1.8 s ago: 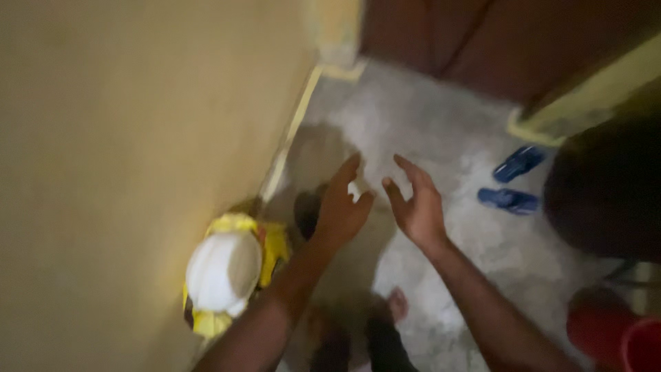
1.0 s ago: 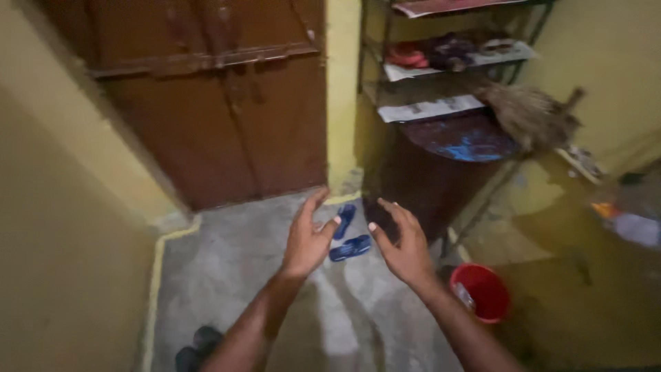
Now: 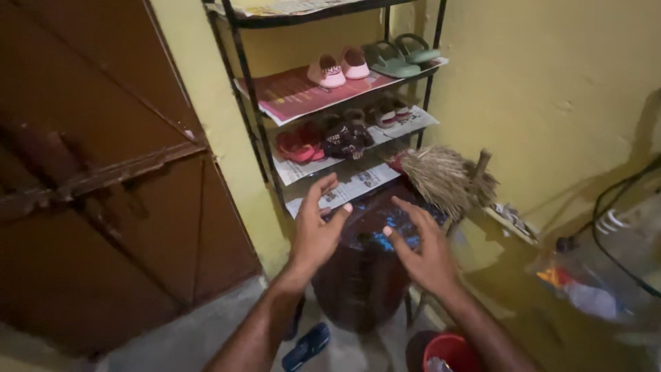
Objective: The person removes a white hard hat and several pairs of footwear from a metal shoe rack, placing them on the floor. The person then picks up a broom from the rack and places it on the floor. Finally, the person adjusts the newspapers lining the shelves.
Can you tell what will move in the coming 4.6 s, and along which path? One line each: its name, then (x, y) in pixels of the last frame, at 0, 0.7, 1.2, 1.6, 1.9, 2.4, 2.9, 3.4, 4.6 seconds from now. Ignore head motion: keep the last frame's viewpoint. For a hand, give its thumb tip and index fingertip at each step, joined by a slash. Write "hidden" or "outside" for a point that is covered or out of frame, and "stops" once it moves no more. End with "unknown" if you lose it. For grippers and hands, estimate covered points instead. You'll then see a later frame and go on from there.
pair of green flip-flops: (401, 57) (401, 57) (401, 57) (383, 37) (382, 39) (377, 43) (383, 36) (405, 26) (338, 156)
left hand: (348, 207)/(333, 176) (396, 87)/(390, 64) (393, 73)/(380, 50) (392, 77)/(381, 59) (391, 76)/(382, 61) (390, 85)/(380, 63) (397, 73)/(385, 50) (399, 48)/(397, 37) (319, 195)/(334, 182)
right hand: (390, 231)/(398, 199) (406, 76)/(407, 61) (389, 41)/(390, 31) (398, 49)/(395, 47) (399, 49)/(390, 38) (374, 55)/(379, 62) (381, 47)/(381, 55) (407, 34)/(405, 41) (351, 187)/(336, 154)

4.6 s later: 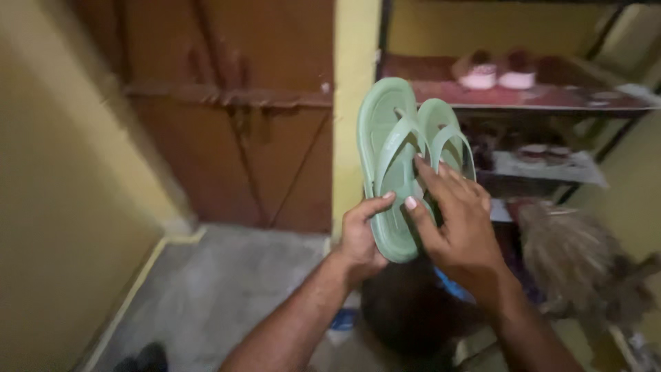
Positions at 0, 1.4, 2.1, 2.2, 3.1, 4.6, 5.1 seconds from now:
pair of green flip-flops: (411, 165) (84, 335) (95, 330) (110, 327) (187, 344) hidden hidden
left hand: (386, 195)/(413, 189) (70, 360)/(86, 336) (103, 364)/(94, 347) (114, 359)/(106, 343) (184, 364)/(175, 358) (160, 308)/(156, 286) (197, 303)/(198, 261)
right hand: (413, 205)/(419, 161) (115, 360)/(114, 314) outside/(113, 329) (126, 369)/(127, 332) outside/(193, 350) (171, 318)/(181, 274) (215, 336)/(242, 281)

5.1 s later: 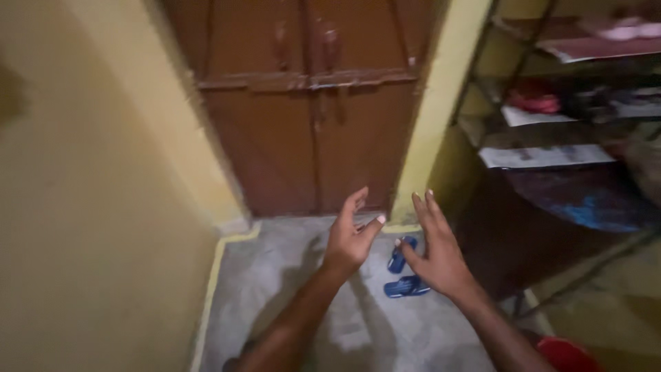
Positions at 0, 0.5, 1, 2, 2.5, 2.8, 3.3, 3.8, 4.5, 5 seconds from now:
pair of pink clogs: (625, 27) (625, 27) (625, 27) (625, 27) outside outside outside outside outside outside
left hand: (381, 218)/(365, 189) (503, 177)/(484, 146) (590, 120)/(580, 87) outside outside outside outside outside (608, 3)/outside outside
right hand: (401, 244)/(419, 194) (527, 208)/(558, 158) (603, 152)/(644, 99) outside outside outside outside outside (616, 2)/outside outside

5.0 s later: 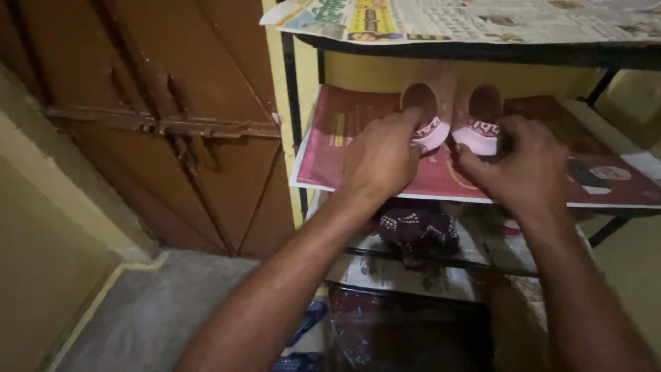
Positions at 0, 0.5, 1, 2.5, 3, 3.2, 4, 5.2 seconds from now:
pair of pink clogs: (451, 116) (359, 183) (110, 360) outside outside outside outside outside
left hand: (421, 148)/(421, 120) (327, 236)/(327, 206) outside outside outside outside outside outside
right hand: (457, 152)/(495, 128) (382, 239)/(417, 198) outside outside outside outside outside outside

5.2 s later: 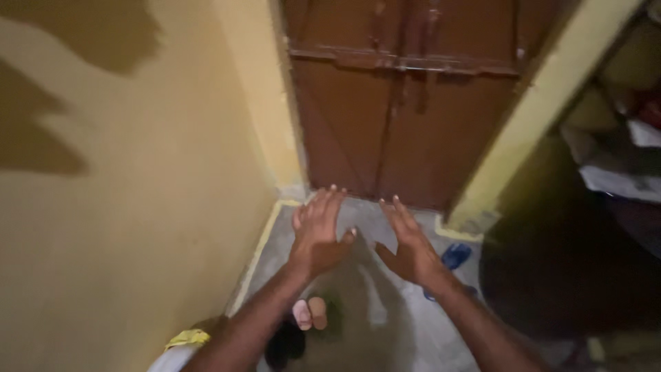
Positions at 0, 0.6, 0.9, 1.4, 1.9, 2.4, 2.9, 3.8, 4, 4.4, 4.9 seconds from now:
pair of red flip-flops: hidden outside outside outside outside outside outside outside outside (652, 112) outside
left hand: (350, 234)/(339, 190) (537, 204)/(533, 143) (660, 202)/outside outside outside outside outside outside outside outside outside
right hand: (376, 247)/(383, 200) (602, 249)/(644, 187) outside outside outside outside outside outside outside outside outside

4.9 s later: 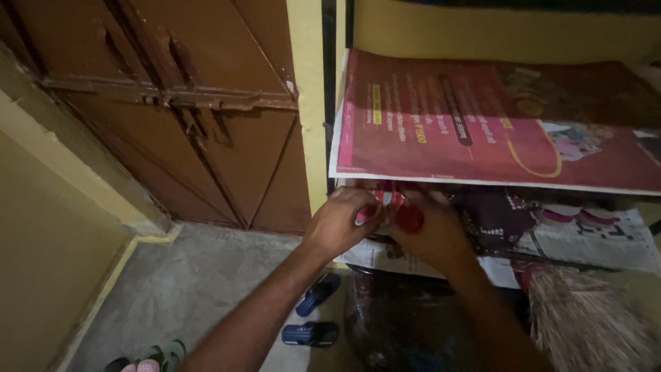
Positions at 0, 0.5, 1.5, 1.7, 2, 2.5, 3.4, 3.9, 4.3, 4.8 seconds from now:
pair of red flip-flops: (390, 207) (390, 206) (371, 228) (356, 241) (313, 264) (195, 339) outside outside outside outside
left hand: (378, 221)/(375, 205) (376, 230)/(379, 215) (331, 231)/(333, 222) (322, 266)/(335, 245) (297, 317)/(307, 295) outside outside outside outside outside
right hand: (391, 227)/(401, 195) (389, 214)/(403, 188) (350, 254)/(363, 218) (332, 281)/(347, 245) (285, 333)/(297, 292) outside outside outside outside outside

